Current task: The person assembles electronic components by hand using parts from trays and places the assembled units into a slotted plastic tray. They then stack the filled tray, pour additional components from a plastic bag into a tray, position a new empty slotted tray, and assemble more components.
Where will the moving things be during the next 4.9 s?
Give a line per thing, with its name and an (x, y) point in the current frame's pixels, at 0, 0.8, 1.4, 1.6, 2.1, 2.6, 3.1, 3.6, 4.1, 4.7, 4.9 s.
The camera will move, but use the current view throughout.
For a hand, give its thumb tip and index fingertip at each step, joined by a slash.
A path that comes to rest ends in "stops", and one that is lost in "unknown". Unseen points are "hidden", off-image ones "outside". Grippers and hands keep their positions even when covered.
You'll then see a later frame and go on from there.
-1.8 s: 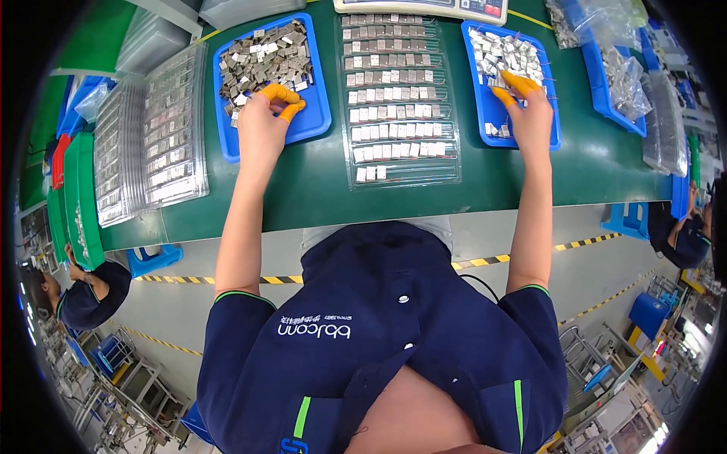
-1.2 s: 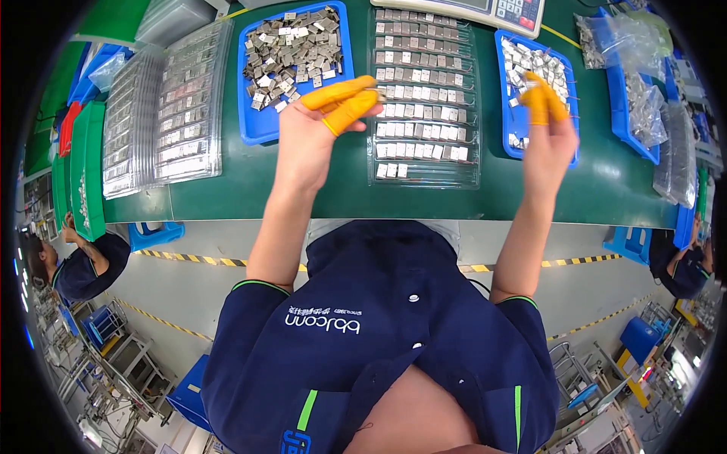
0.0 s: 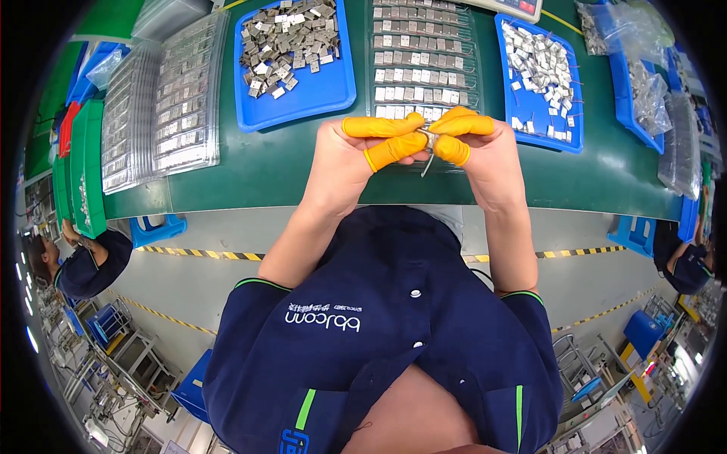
small metal shell: (423, 134) (410, 156) stops
small metal shell: hidden hidden hidden hidden (332, 55) (425, 90) (436, 121) (425, 147) (419, 155) stops
white wired component: hidden hidden hidden hidden (561, 83) (445, 90) (446, 124) hidden hidden hidden hidden
left hand: (412, 144)/(420, 124) (303, 110)/(312, 96) (321, 70)/(309, 57) (322, 70)/(312, 63) (326, 65)/(322, 49) (415, 103)/(414, 81) (414, 121)/(421, 104) (382, 108)/(382, 87) (297, 68)/(291, 52) (324, 67)/(319, 55) (325, 71)/(319, 60)
right hand: (430, 150)/(428, 130) (426, 166)/(424, 158) (525, 96)/(535, 82) (528, 98)/(536, 91) (559, 95)/(565, 91) (462, 99)/(458, 81) (447, 127)/(438, 112) (444, 147)/(445, 137) (434, 162)/(435, 154) (533, 107)/(542, 97) (545, 114)/(548, 103)

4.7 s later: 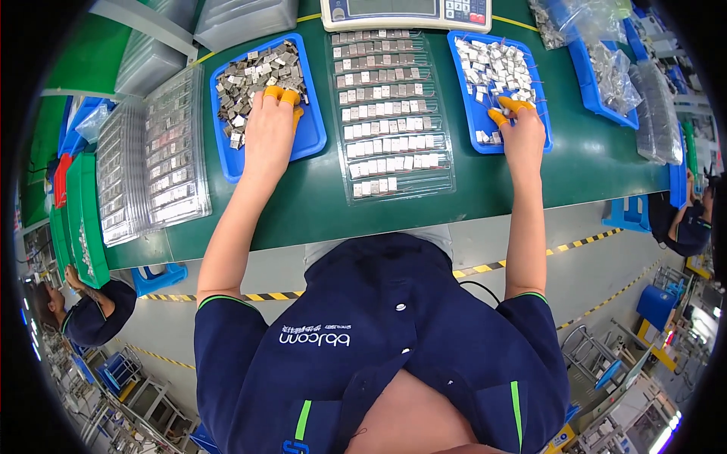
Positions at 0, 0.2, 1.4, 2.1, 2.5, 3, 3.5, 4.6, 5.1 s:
small metal shell: hidden hidden (376, 130) (397, 161) (405, 192) (401, 185) stops
white wired component: hidden (499, 114) (393, 134) (406, 162) (413, 192) hidden hidden hidden hidden
small metal shell: hidden hidden hidden hidden hidden hidden (264, 126) (322, 113) (371, 130)
white wired component: hidden hidden hidden hidden hidden hidden hidden (427, 102) (377, 132)
left hand: (296, 113)/(290, 102) (297, 117)/(291, 106) (368, 138)/(368, 119) (390, 168)/(391, 145) (397, 192)/(401, 170) (315, 145)/(313, 129) (260, 133)/(251, 120) (314, 119)/(313, 101) (351, 143)/(354, 125)
right hand: (499, 116)/(507, 105) (513, 120)/(514, 109) (409, 145)/(407, 125) (406, 171)/(405, 154) (410, 199)/(409, 189) (418, 192)/(419, 185) (502, 118)/(506, 107) (438, 112)/(439, 93) (392, 146)/(389, 129)

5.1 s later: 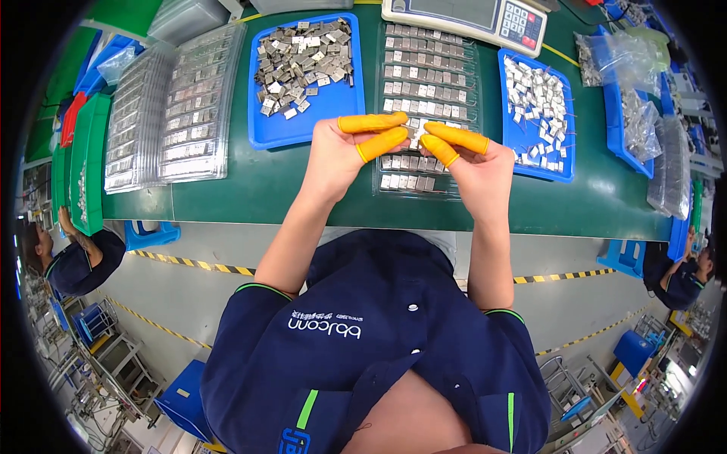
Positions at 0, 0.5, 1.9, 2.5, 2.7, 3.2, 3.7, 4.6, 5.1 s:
small metal shell: (409, 125) (436, 158) (438, 184) stops
white wired component: (420, 128) (441, 161) hidden hidden hidden hidden hidden hidden hidden
small metal shell: hidden hidden hidden hidden hidden (402, 98) (438, 120) (457, 152) (445, 188)
white wired component: hidden hidden hidden hidden (536, 111) (451, 117) (451, 129) (459, 150) hidden
left hand: (393, 133)/(398, 116) (425, 163)/(431, 147) (308, 100)/(299, 87) (321, 87)/(319, 85) (317, 90)/(316, 88) (391, 106)/(390, 85) (427, 132)/(423, 107) (440, 160)/(444, 141) (333, 119)/(333, 103)
right hand: (433, 145)/(432, 128) (441, 168)/(444, 151) (520, 123)/(525, 114) (526, 118)/(533, 112) (534, 124)/(541, 117) (464, 130)/(465, 112) (461, 149)/(470, 130) (458, 168)/(466, 152) (456, 200)/(455, 190)

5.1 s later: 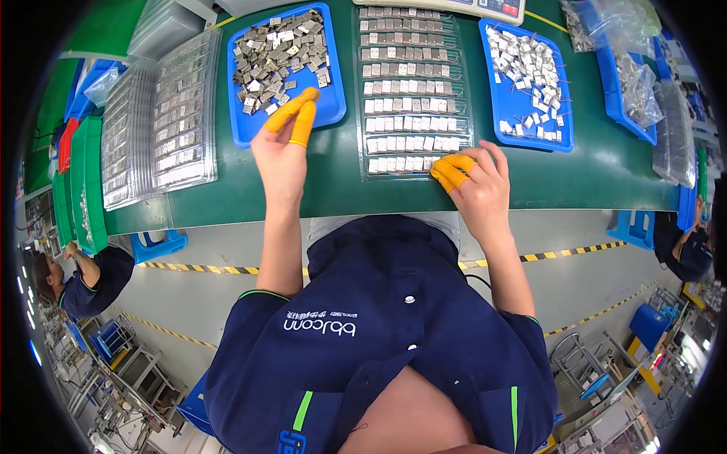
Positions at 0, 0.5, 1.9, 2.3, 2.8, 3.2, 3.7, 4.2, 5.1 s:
small metal shell: hidden (275, 90) (392, 97) (412, 121) (438, 168) (437, 184) (447, 162) stops
white wired component: hidden hidden (407, 93) (419, 122) (444, 169) (440, 185) hidden hidden hidden
left hand: (312, 109)/(311, 94) (271, 102)/(264, 89) (375, 102)/(382, 89) (397, 130)/(399, 114) (415, 163)/(424, 149) (419, 186)/(425, 167) (366, 126)/(364, 104) (284, 118)/(279, 104) (424, 188)/(434, 171)
right hand: (450, 179)/(447, 168) (519, 91)/(525, 85) (424, 104)/(426, 87) (436, 127)/(434, 111) (444, 173)/(446, 154) (438, 194)/(438, 175) (462, 170)/(462, 160) (475, 168)/(478, 157) (459, 182)/(462, 164)

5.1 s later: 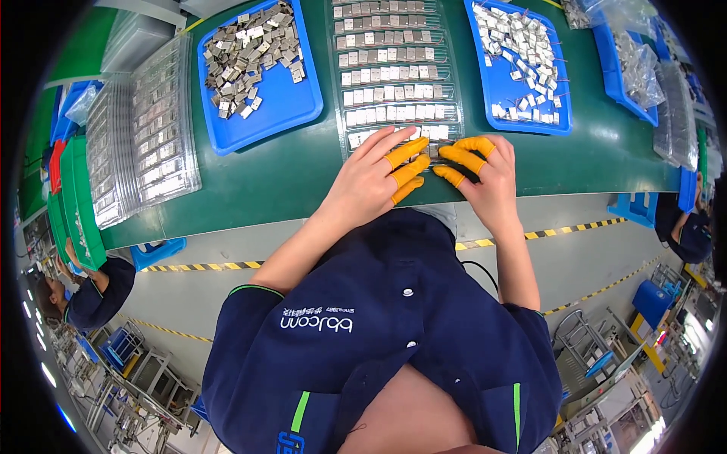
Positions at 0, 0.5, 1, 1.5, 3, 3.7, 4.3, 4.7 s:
small metal shell: hidden hidden hidden hidden (358, 98) (377, 56) (380, 89) (381, 109)
white wired component: hidden hidden hidden hidden hidden (417, 51) (392, 91) (387, 116)
left hand: (414, 180)/(423, 161) (408, 178)/(420, 162) (371, 141)/(374, 123) (240, 100)/(229, 93) (348, 104)/(350, 91) (360, 69)/(369, 52) (364, 101)/(368, 84) (368, 117)/(372, 99)
right hand: (451, 171)/(453, 152) (448, 174)/(449, 155) (471, 158)/(480, 137) (515, 61)/(518, 54) (538, 59)/(548, 53) (418, 69)/(427, 55) (398, 104)/(404, 91) (391, 132)/(394, 94)

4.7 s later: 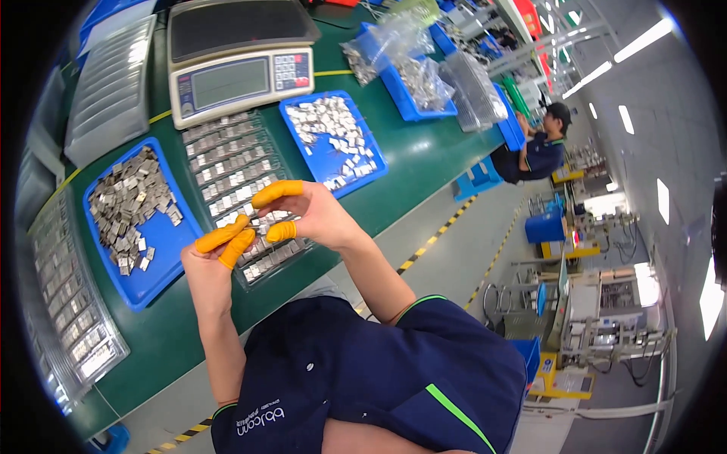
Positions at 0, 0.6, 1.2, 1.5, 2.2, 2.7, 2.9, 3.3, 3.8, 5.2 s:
small metal shell: (252, 225) (269, 261) (246, 232) (245, 229) (245, 227) (244, 226) (246, 224) (241, 234) (241, 228) (231, 228)
white wired component: (260, 228) (273, 264) hidden hidden hidden hidden hidden hidden hidden hidden
black cable: hidden hidden (402, 349) (398, 347) (433, 331) (445, 329) (423, 329) hidden hidden hidden
left hand: (246, 235)/(242, 219) (264, 261)/(262, 242) (241, 241)/(239, 223) (240, 238)/(237, 219) unknown
right hand: (268, 239)/(258, 209) (280, 268)/(269, 250) (380, 336)/(388, 339) (384, 344)/(383, 335) (417, 327)/(415, 338) (435, 328)/(437, 339) (422, 336)/(423, 338) (361, 341)/(346, 340) (359, 350)/(353, 356) (359, 332)/(354, 334)

